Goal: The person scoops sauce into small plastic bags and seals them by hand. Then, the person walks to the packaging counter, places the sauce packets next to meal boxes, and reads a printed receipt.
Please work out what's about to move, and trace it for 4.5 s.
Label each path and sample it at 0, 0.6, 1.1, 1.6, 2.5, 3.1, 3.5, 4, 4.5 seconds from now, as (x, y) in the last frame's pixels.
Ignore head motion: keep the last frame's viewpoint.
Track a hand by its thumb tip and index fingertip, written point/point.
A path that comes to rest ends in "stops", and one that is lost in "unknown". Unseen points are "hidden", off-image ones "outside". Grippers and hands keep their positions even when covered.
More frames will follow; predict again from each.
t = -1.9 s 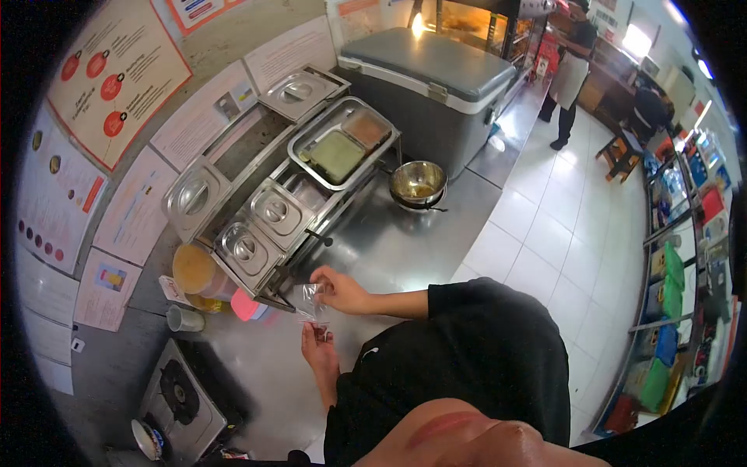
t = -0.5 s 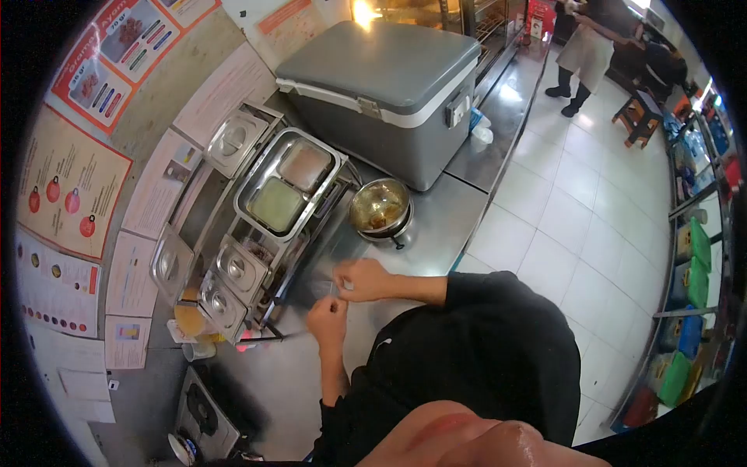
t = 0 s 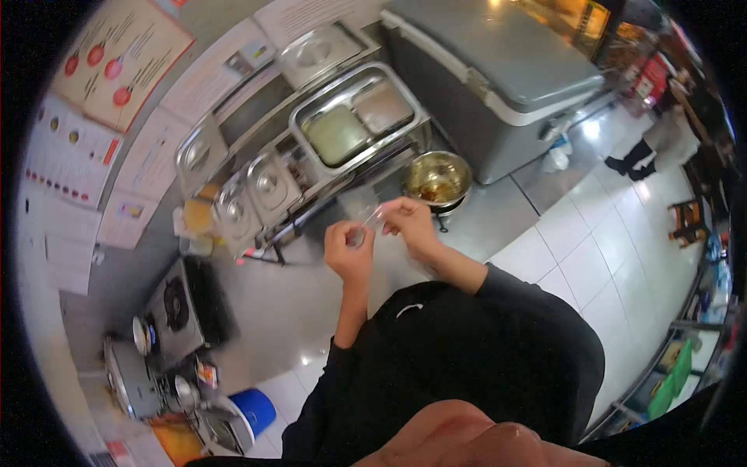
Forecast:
small clear plastic bag: (360, 208) (347, 224) (344, 227) (334, 258) (275, 340) (272, 315) (269, 311) (269, 333) (273, 332)
rectangular steel pan lid: (267, 183) (267, 183) (267, 183) (267, 183) (276, 182) (372, 275) stops
black serving spoon: (292, 222) (292, 222) (292, 222) (292, 222) (292, 222) (292, 222) (292, 222) (271, 179) (265, 170)
left hand: (363, 222)/(356, 228) (351, 234)/(341, 236) (340, 235)/(342, 237) (344, 269)/(326, 252) (278, 334)/(272, 329) (276, 307)/(270, 301) (274, 301)/(267, 296) (272, 325)/(266, 321) (274, 325)/(270, 320)
right hand: (379, 211)/(379, 213) (352, 246)/(351, 239) (359, 227)/(367, 230) (341, 250)/(347, 247) (265, 177)/(266, 167) (365, 281)/(353, 274) (319, 213)/(323, 212) (271, 177)/(273, 174) (269, 171)/(273, 168)

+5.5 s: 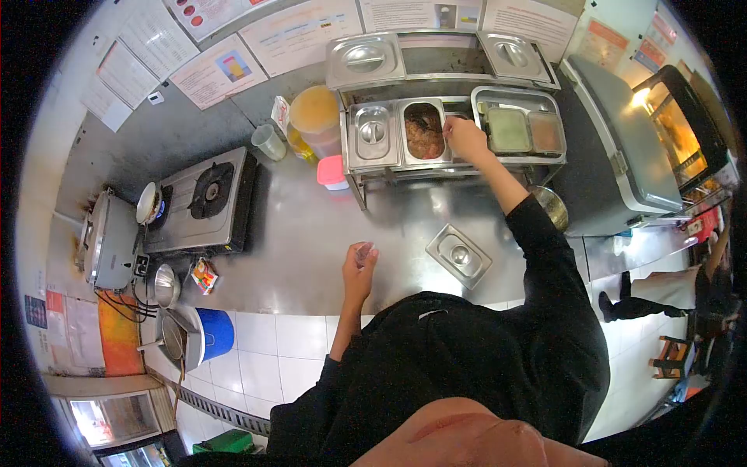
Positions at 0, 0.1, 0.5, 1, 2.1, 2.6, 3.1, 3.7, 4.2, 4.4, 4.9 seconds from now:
small clear plastic bag: (363, 255) (364, 254) (368, 251) (371, 247) (372, 249) (378, 245) (380, 246) (387, 240) (389, 243) (389, 243) (395, 241)
black serving spoon: (437, 126) (436, 128) (438, 132) (440, 137) (434, 149) (439, 150) stops
left hand: (374, 249)/(369, 243) (375, 248)/(370, 242) (379, 245)/(374, 240) (382, 243)/(377, 236) (383, 244)/(379, 239) (389, 242)/(383, 235) (392, 243)/(387, 237) (400, 238)/(395, 231) (402, 240)/(397, 234) (402, 240)/(397, 235) (407, 240)/(403, 235)
right hand: (446, 129)/(448, 127) (444, 131)/(444, 130) (447, 130)/(445, 133) (456, 140)/(455, 141) (446, 153)/(446, 154) (455, 157)/(452, 154) (451, 157)/(449, 155) (454, 158)/(453, 158) stops

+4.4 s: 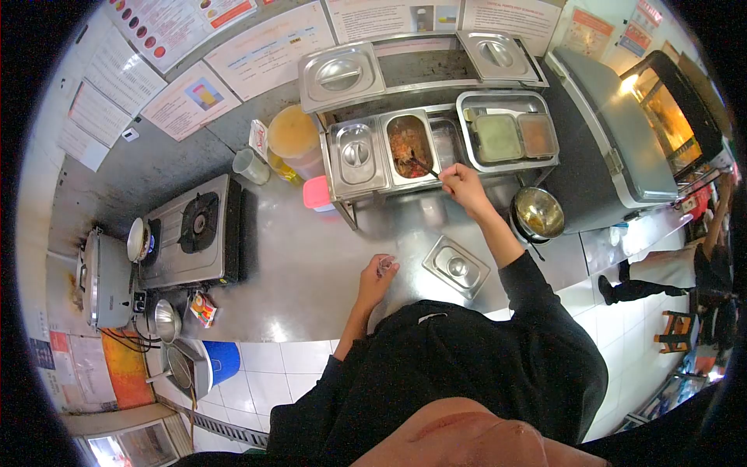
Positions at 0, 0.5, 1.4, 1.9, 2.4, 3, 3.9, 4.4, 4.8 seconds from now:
small clear plastic bag: (384, 266) (390, 263) (389, 265) (390, 267) (388, 269) (389, 260) (385, 267) (381, 251) (381, 151)
black serving spoon: (427, 168) (428, 168) (429, 169) (432, 169) (432, 167) (429, 160) (431, 171) (435, 164) (444, 126)
left hand: (398, 262)/(391, 256) (403, 261)/(397, 255) (400, 263)/(394, 256) (401, 265)/(396, 258) (400, 265)/(395, 259) (401, 257)/(394, 250) (396, 264)/(390, 257) (387, 250)/(386, 241) (390, 154)/(375, 140)
right hand: (442, 175)/(441, 174) (441, 176)/(443, 176) (443, 176)/(445, 175) (446, 177)/(452, 177) (444, 178)/(451, 177) (441, 171)/(446, 171) (448, 178)/(452, 179) (456, 167)/(455, 167) (478, 112)/(484, 116)

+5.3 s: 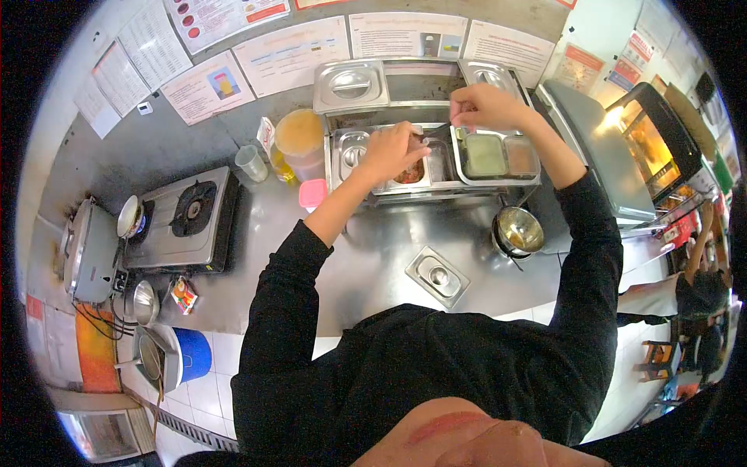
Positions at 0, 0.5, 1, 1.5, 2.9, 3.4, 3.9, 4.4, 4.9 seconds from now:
small clear plastic bag: (414, 144) (405, 138) (399, 145) (390, 162) (413, 231) (416, 229) (413, 235) (409, 240) (413, 260)
black serving spoon: (437, 128) (428, 119) (427, 116) (420, 157) (419, 182) stops
left hand: (428, 148)/(411, 132) (415, 133)/(391, 117) (403, 134)/(393, 131) (399, 154)/(391, 149) (398, 230)/(400, 217) (407, 228)/(411, 219) (405, 233)/(398, 212) (398, 229)/(400, 210) (419, 244)/(417, 239)
right hand: (454, 120)/(458, 119) (457, 109)/(458, 107) (459, 109)/(462, 109) (439, 154)/(441, 154) (425, 232)/(420, 231) (428, 224)/(424, 222) (420, 232)/(419, 229) (411, 244)/(413, 234) (416, 253)/(416, 249)

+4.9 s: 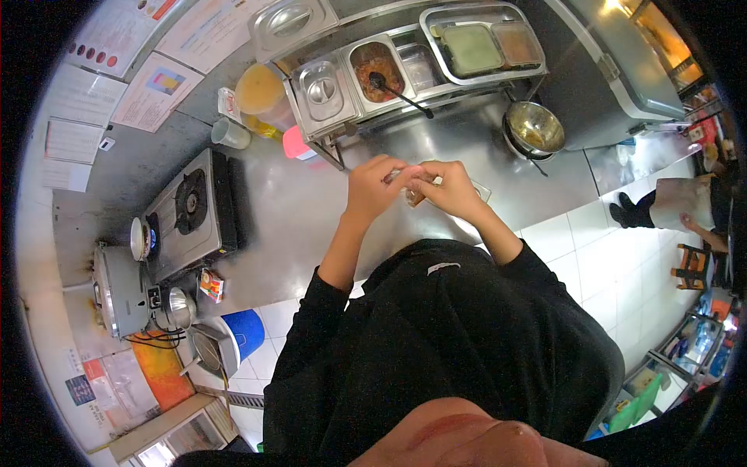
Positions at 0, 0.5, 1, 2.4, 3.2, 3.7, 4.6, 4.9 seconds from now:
small clear plastic bag: (411, 189) (414, 180) (413, 186) (469, 199) (520, 187) (518, 189) hidden hidden
small clear plastic bag: hidden hidden hidden hidden hidden hidden (422, 117) (485, 166)
left hand: (413, 169)/(409, 163) (396, 162)/(396, 156) (392, 170)/(397, 170) (459, 184)/(449, 193) (439, 100)/(439, 93) (409, 89)/(405, 86) (431, 118)/(429, 113) (489, 164)/(484, 155)
right hand: (412, 180)/(412, 175) (421, 171)/(420, 171) (426, 168)/(423, 177) (483, 190)/(482, 193) (522, 187)/(523, 182) (521, 192)/(524, 187) (506, 211)/(512, 176) (508, 193)/(509, 178)

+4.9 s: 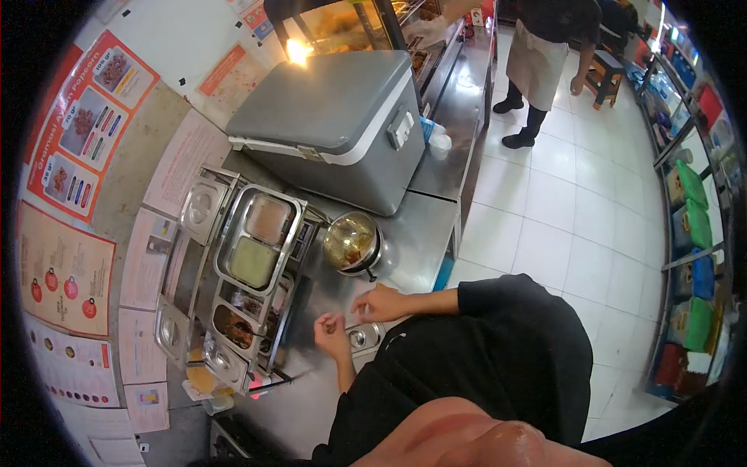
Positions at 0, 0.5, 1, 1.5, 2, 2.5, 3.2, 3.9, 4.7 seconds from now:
small clear plastic bag: (338, 316) (342, 312) (340, 307) (330, 286) (336, 307) (325, 299) (291, 380) (291, 415) (284, 409)
left hand: (339, 312)/(330, 311) (345, 310)/(333, 314) (333, 310)/(329, 318) (332, 296)/(328, 299) (325, 306)/(326, 307) (321, 297)/(325, 303) (303, 377)/(282, 372) (289, 408)/(284, 407) (281, 403)/(278, 402)
right hand: (362, 321)/(356, 308) (347, 304)/(345, 303) (351, 299)/(356, 296) (344, 281)/(344, 276) (343, 295)/(349, 294) (331, 292)/(346, 295) (291, 378)/(297, 365) (252, 348)/(241, 333) (233, 332)/(235, 329)

